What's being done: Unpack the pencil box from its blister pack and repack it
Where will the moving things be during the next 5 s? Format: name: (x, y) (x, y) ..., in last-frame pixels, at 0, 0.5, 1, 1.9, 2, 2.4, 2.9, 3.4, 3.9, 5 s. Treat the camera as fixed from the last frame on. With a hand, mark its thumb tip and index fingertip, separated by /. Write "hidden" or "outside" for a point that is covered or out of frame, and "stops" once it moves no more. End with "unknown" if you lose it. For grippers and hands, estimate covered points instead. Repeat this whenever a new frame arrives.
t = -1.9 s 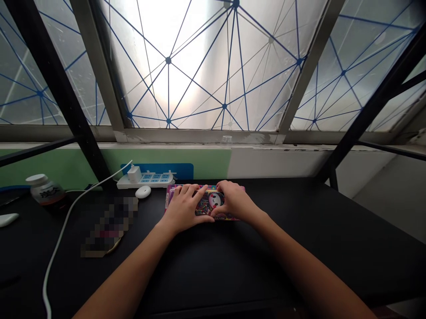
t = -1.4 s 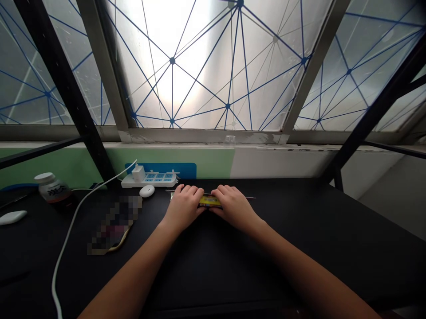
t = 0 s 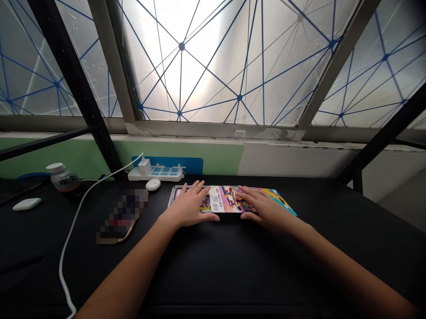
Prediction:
colorful cartoon pencil box: (205, 200) (197, 198) (207, 196) (209, 196) (210, 196) (210, 197) (216, 206) (218, 235) (225, 240) (219, 234)
printed cardboard backing card: (250, 200) (278, 210) (240, 264) (222, 230) stops
clear plastic blister tray: (205, 202) (195, 201) (212, 196) stops
left hand: (219, 218)/(212, 188) (204, 202)/(198, 187) (212, 199)/(209, 188) (205, 195)/(204, 189) (206, 195)/(204, 189) (206, 194)/(203, 184) (195, 211)/(201, 200) (194, 251)/(181, 213) (194, 254)/(177, 209) (191, 239)/(182, 212)
right hand: (241, 215)/(235, 195) (256, 207)/(240, 197) (196, 285)/(188, 249) (225, 198)/(225, 190) (224, 200)/(226, 191) (222, 200)/(226, 190) (247, 213)/(240, 202) (244, 259)/(242, 225) (254, 209)/(250, 212) (242, 220)/(245, 215)

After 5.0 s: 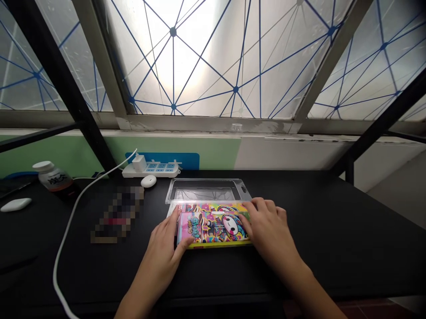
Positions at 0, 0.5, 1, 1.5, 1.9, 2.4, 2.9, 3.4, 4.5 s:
colorful cartoon pencil box: (216, 228) (211, 230) (214, 232) (218, 227) (217, 231) (208, 177) (206, 190) (198, 185) (198, 185)
printed cardboard backing card: (212, 208) (212, 208) (212, 208) (212, 208) (212, 208) (212, 208) (212, 208) (212, 220) (246, 197)
left hand: (187, 234)/(178, 207) (190, 238)/(175, 203) (178, 235)/(178, 212) (176, 231)/(177, 211) (171, 222)/(173, 204) (195, 186)/(184, 169) (197, 188)/(187, 184) (204, 179)/(197, 173) (195, 187)/(189, 178)
right hand: (238, 213)/(241, 208) (212, 210)/(214, 210) (240, 281)/(237, 254) (255, 242)/(252, 210) (254, 234)/(252, 208) (238, 184)/(235, 172) (226, 195)/(224, 186) (209, 220)/(214, 205) (246, 187)/(248, 191)

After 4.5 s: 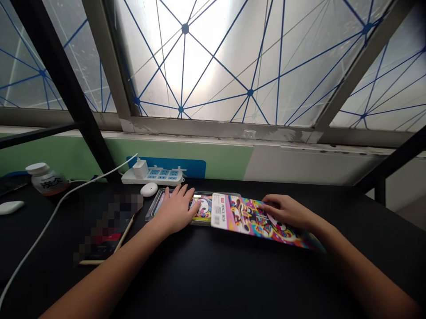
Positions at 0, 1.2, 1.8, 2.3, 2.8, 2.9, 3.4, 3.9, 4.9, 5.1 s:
colorful cartoon pencil box: (201, 209) (206, 215) (214, 224) (230, 227) hidden hidden hidden (235, 214) (229, 215) (233, 211)
printed cardboard backing card: (264, 221) (288, 221) (268, 231) (278, 227) (241, 225) (233, 224) (237, 224) (233, 223) (224, 202) (229, 201)
clear plastic blister tray: (200, 209) (202, 214) (208, 222) (226, 224) (189, 229) (194, 228) (214, 219) (232, 212) (227, 213) (231, 210)
left hand: (200, 201)/(194, 189) (203, 205)/(198, 192) (217, 213)/(214, 196) (190, 185)/(195, 184) (188, 186)/(198, 186) (190, 186)/(199, 186) (215, 212)/(210, 196) (212, 218)/(214, 220) (222, 228)/(226, 195) (212, 213)/(216, 191)
right hand: (261, 206)/(262, 209) (263, 202)/(265, 204) (246, 207)/(249, 211) (262, 217)/(258, 202) (219, 218)/(219, 202) (206, 217)/(208, 203) (253, 210)/(260, 206) (259, 223)/(264, 221) (247, 222)/(251, 191) (249, 217)/(252, 203)

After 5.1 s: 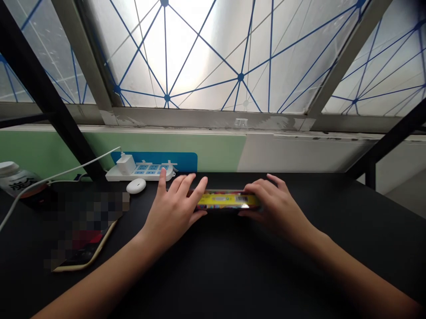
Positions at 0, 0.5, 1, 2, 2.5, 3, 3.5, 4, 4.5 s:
colorful cartoon pencil box: (220, 200) hidden hidden (205, 205) (199, 200) (201, 198) stops
printed cardboard backing card: (220, 192) (213, 205) (221, 208) (258, 203) (268, 201) (305, 199) (210, 253) (206, 257) (206, 257)
clear plastic blister tray: (220, 200) hidden hidden (206, 206) (200, 201) (204, 199) stops
left hand: (203, 205)/(206, 182) (218, 228)/(209, 201) (219, 229)/(206, 192) (213, 223)/(202, 189) (195, 201)/(192, 190) (189, 193)/(186, 185) (194, 200)/(194, 186) stops
right hand: (241, 208)/(244, 193) (233, 230)/(224, 204) (245, 234)/(229, 205) (248, 217)/(238, 199) (244, 217)/(232, 194) (280, 192)/(256, 176) (177, 269)/(168, 243) (204, 219)/(202, 219) (221, 199)/(225, 188)

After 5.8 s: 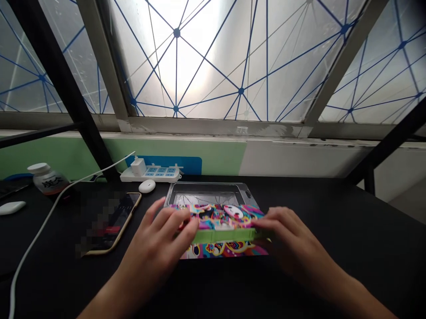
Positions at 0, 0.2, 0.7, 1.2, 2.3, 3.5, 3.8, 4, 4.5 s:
colorful cartoon pencil box: (213, 226) (214, 245) (213, 242) (222, 251) (214, 243) (217, 241) (215, 238) (214, 238) (217, 207)
left hand: (187, 230)/(200, 222) (179, 258)/(186, 235) (177, 257)/(175, 217) (175, 257)/(176, 222) (169, 247)/(172, 227) (176, 258)/(170, 223) (162, 247)/(165, 224) (155, 248)/(165, 223) (190, 216)/(174, 183)
right hand: (261, 233)/(252, 222) (258, 259)/(251, 253) (257, 259)/(250, 237) (267, 224)/(262, 207) (244, 214)/(242, 216) (274, 302)/(254, 227) (265, 256)/(252, 223) (265, 236)/(254, 222) (260, 219)/(254, 200)

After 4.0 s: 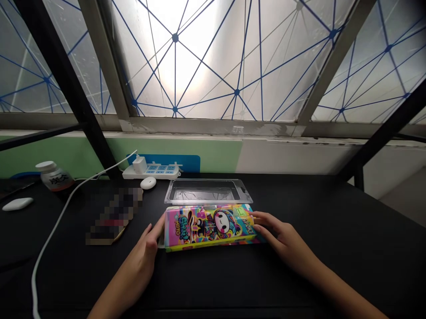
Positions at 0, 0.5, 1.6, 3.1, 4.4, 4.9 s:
colorful cartoon pencil box: (210, 227) (214, 199) (197, 190) (198, 199) (210, 207) (209, 207)
printed cardboard backing card: (216, 242) (216, 242) (202, 224) (271, 204) (262, 209) (252, 208)
clear plastic blister tray: (208, 191) (208, 191) (208, 191) (199, 199) (209, 205) (206, 206)
left hand: (158, 235)/(166, 215) (189, 207)/(174, 178) (201, 193)/(199, 181) (202, 203)/(201, 190) (202, 187)/(204, 182) (161, 169)/(181, 169)
right hand: (256, 225)/(248, 213) (252, 210)/(248, 194) (218, 246)/(208, 217) (248, 192)/(251, 197) (243, 194)/(248, 199) (238, 203)/(238, 194)

